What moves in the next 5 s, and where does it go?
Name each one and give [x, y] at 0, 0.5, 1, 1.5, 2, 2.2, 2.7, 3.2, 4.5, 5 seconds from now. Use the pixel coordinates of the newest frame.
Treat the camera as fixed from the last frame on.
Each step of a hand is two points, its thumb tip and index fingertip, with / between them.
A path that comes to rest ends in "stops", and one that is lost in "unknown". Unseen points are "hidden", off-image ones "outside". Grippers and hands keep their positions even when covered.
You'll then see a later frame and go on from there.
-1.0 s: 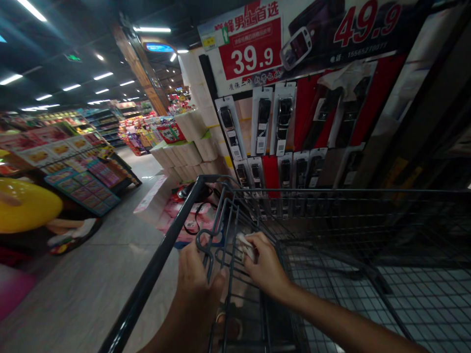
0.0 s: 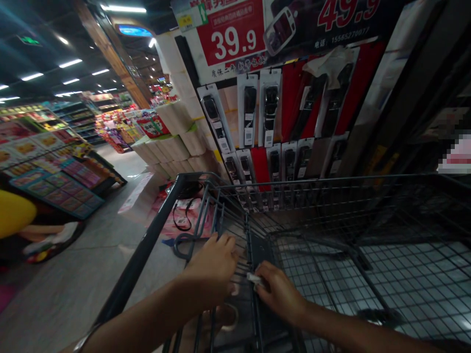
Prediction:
crumpled white wipe: [255, 279] [255, 253] [252, 281] [251, 243] [243, 312] [247, 316] [287, 305] [356, 283] [345, 234] [339, 251]
shopping cart's folding child seat: [237, 286] [237, 284] [237, 285] [242, 281] [229, 272] [227, 277] [256, 278] [296, 287] [281, 271] [283, 268]
left hand: [236, 282]/[237, 256] [229, 288]/[236, 260] [230, 280]/[237, 256] [230, 282]/[237, 256] [228, 220]/[232, 216] [212, 210]/[221, 203] [214, 235]/[218, 219] [209, 222]/[222, 213] [222, 212]/[227, 194] [340, 342]/[347, 307]
right hand: [262, 286]/[253, 285] [257, 260]/[251, 256] [255, 285]/[250, 284] [255, 248]/[251, 245] [241, 303]/[223, 292] [244, 307]/[229, 308] [286, 295]/[271, 300] [335, 265]/[327, 267] [356, 243]/[342, 233] unknown

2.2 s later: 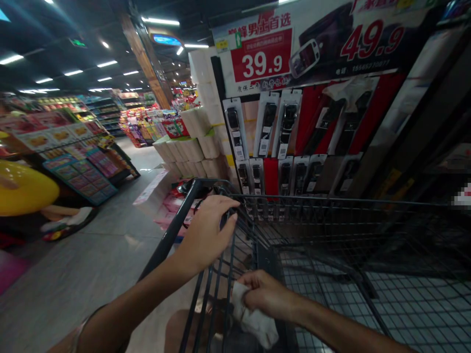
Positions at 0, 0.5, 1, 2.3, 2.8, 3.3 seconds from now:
crumpled white wipe: [254, 317] [294, 311] [363, 301] [356, 251] [349, 267] [342, 281]
shopping cart's folding child seat: [243, 275] [268, 281] [304, 295] [291, 278] stops
left hand: [234, 213]/[240, 207] [231, 236]/[235, 222] [224, 224]/[235, 217] [237, 216]/[243, 199] outside/[352, 323] outside/[354, 341]
right hand: [251, 308]/[238, 306] [294, 302]/[279, 305] [342, 281]/[334, 282] [365, 261]/[352, 250] unknown

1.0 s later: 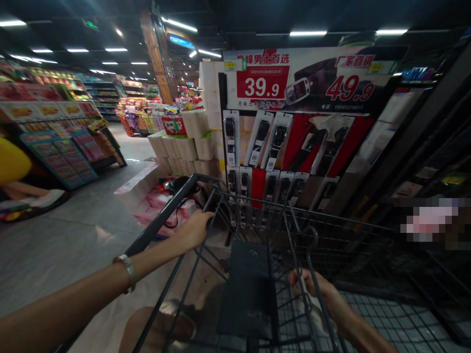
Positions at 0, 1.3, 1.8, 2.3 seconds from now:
crumpled white wipe: [311, 304] [308, 257] [302, 270] [296, 283]
shopping cart's folding child seat: [261, 292] [253, 276] [255, 277] [256, 279]
left hand: [204, 223]/[215, 219] [217, 217]/[225, 203] [286, 347]/[298, 322] outside/[300, 341]
right hand: [297, 285]/[291, 286] [314, 266]/[305, 256] unknown

